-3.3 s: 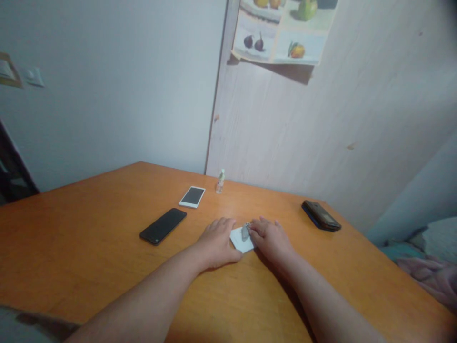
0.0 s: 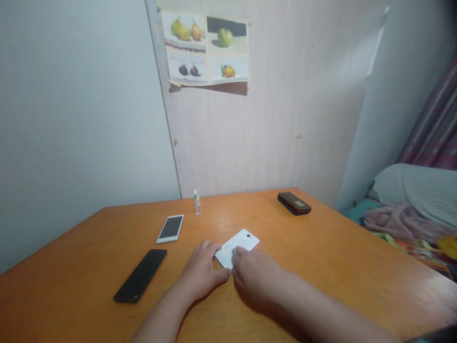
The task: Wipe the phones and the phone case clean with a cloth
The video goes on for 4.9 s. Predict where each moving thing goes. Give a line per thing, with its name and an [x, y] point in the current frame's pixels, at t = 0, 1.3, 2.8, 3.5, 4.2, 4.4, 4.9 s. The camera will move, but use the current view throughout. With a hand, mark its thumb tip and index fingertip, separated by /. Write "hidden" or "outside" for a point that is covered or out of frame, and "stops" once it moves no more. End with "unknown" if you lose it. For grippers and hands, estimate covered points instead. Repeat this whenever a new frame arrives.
white smartphone: [237, 248] [235, 249] [233, 251] [236, 249] [233, 239] [232, 240] [229, 241]
small grey cleaning cloth: [235, 252] [241, 246] [242, 237] [255, 236] [231, 240] [244, 226] [234, 237]
left hand: [227, 271]/[224, 253] [227, 271]/[224, 253] [231, 273]/[225, 256] [233, 270]/[227, 261] [229, 248]/[229, 256] stops
right hand: [237, 274]/[237, 272] [242, 257]/[245, 260] [244, 245]/[241, 246] [258, 234]/[255, 236] [233, 238]/[233, 241] [242, 227]/[242, 231] [234, 232]/[234, 239]

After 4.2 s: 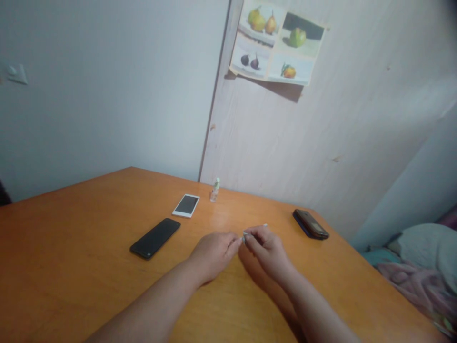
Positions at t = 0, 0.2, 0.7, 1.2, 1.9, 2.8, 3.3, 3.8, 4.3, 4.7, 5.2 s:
white smartphone: [247, 235] [246, 236] [244, 236] [251, 230] [246, 232] [243, 217] [246, 220] [247, 222] [247, 222] [247, 227] [244, 239]
small grey cleaning cloth: [246, 235] [260, 227] [249, 234] [240, 237] [263, 224] [250, 231] [259, 225] [262, 224] [258, 225] [264, 224] [258, 231]
left hand: [242, 242]/[238, 250] [241, 241]/[237, 250] [240, 240]/[239, 250] [238, 237]/[237, 247] [233, 236]/[231, 241] [231, 222]/[231, 231] [234, 226]/[234, 234] [235, 227]/[235, 236] [235, 229]/[236, 237] [235, 231]/[235, 238] [231, 236]/[232, 246]
right hand: [249, 235]/[246, 237] [258, 227]/[256, 231] [251, 229]/[248, 236] [242, 233]/[238, 234] [261, 222]/[261, 227] [251, 227]/[250, 237] [259, 223]/[259, 231] [261, 222]/[261, 229] [258, 224]/[259, 232] [261, 222]/[266, 233] [260, 233]/[261, 235]

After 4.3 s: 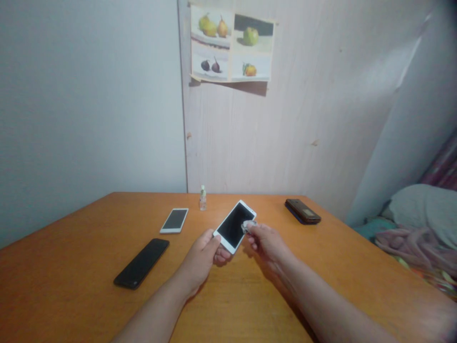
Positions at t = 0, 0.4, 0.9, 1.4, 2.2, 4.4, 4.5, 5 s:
white smartphone: [235, 226] [236, 230] [236, 243] [233, 245] [233, 247] [222, 234] [220, 230] [217, 227]
small grey cleaning cloth: [248, 226] [255, 223] [251, 231] [246, 233] [246, 239] [233, 236] stops
left hand: [223, 235]/[226, 243] [224, 237]/[226, 245] [223, 243]/[225, 253] [231, 265]/[222, 253] [231, 271]/[221, 257] [229, 244]/[215, 221] [227, 241]/[213, 217] [227, 242]/[207, 211]
right hand: [247, 225]/[250, 232] [251, 222]/[258, 231] [254, 232]/[255, 235] [252, 238]/[248, 238] [249, 243]/[246, 246] [235, 238]/[228, 238] [233, 239]/[224, 242] [235, 235]/[234, 240]

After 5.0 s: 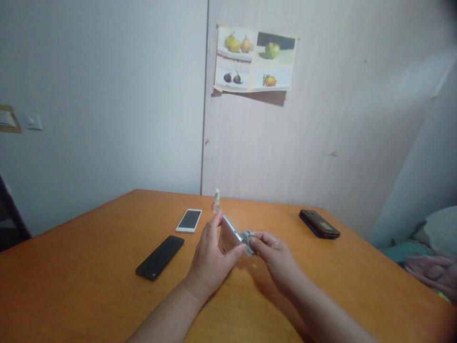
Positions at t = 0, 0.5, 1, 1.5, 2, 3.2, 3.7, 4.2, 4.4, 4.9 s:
white smartphone: [232, 230] [245, 235] [248, 238] [253, 243] [257, 244] [243, 241] [239, 243] [248, 249] stops
small grey cleaning cloth: [248, 241] [252, 245] [254, 254] [256, 255] [258, 254] [253, 258] [268, 235] [266, 236] [259, 241] [252, 251]
left hand: [241, 246]/[223, 213] [242, 255]/[238, 223] [240, 256]/[237, 224] [247, 263]/[248, 230] [250, 268]/[254, 235] [245, 253]/[231, 223] [235, 258]/[222, 243] [246, 272]/[236, 252] [245, 271]/[236, 253] [249, 275]/[241, 255]
right hand: [250, 239]/[248, 244] [247, 246]/[252, 249] [250, 253]/[256, 251] [252, 246]/[259, 247] [255, 242]/[261, 245] [252, 255]/[257, 250] [268, 232]/[271, 234] [265, 237]/[264, 239] [259, 243]/[257, 244] [256, 253]/[252, 254]

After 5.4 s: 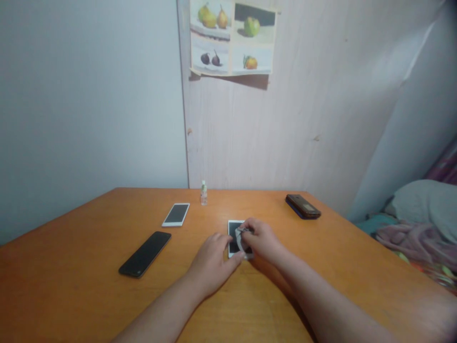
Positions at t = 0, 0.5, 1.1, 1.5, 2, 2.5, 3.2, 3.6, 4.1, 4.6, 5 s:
white smartphone: [239, 238] [238, 238] [245, 230] [272, 225] [318, 228] [315, 223] [326, 235] stops
small grey cleaning cloth: [241, 238] [221, 238] [219, 236] [218, 234] [219, 235] [219, 237] [220, 239] [226, 244] [222, 247] [220, 247] [233, 229]
white smartphone: [176, 214] [176, 214] [176, 214] [176, 214] [176, 214] [176, 214] [176, 214] [176, 214] [176, 214] [179, 212] [197, 214]
left hand: [241, 253]/[237, 244] [220, 226]/[222, 226] [217, 225]/[219, 227] [216, 225]/[217, 227] [217, 226]/[218, 228] [217, 226]/[217, 225] [224, 233]/[223, 230] [209, 226]/[206, 224] [192, 219]/[178, 214] [184, 217]/[172, 216] [199, 218]/[184, 212]
right hand: [245, 235]/[240, 234] [230, 236]/[239, 220] [239, 244]/[248, 226] [273, 241]/[278, 215] [319, 239]/[325, 221] [309, 227]/[313, 216] [220, 244]/[215, 230] [233, 241]/[225, 243] [229, 243]/[222, 246] [228, 243]/[221, 245] [239, 226]/[233, 227]

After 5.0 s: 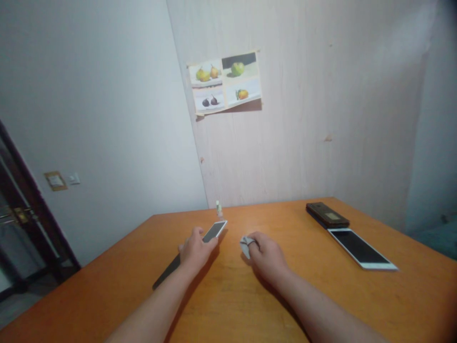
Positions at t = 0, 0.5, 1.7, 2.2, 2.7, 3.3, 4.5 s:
small grey cleaning cloth: [246, 246] [257, 242] [251, 252] [255, 253] [244, 260] [229, 270] hidden
white smartphone: [214, 232] [245, 260] [243, 262] [243, 262] [241, 265] [250, 258] [241, 265]
left hand: [216, 236]/[203, 232] [244, 277]/[235, 261] [237, 280]/[233, 258] [238, 281]/[234, 257] [238, 279]/[236, 259] [238, 278]/[235, 254] [237, 281]/[233, 252]
right hand: [252, 243]/[246, 244] [260, 241]/[256, 242] [251, 262]/[251, 266] [251, 256]/[252, 250] [241, 263]/[240, 253] [230, 272]/[226, 263] [242, 262]/[243, 252]

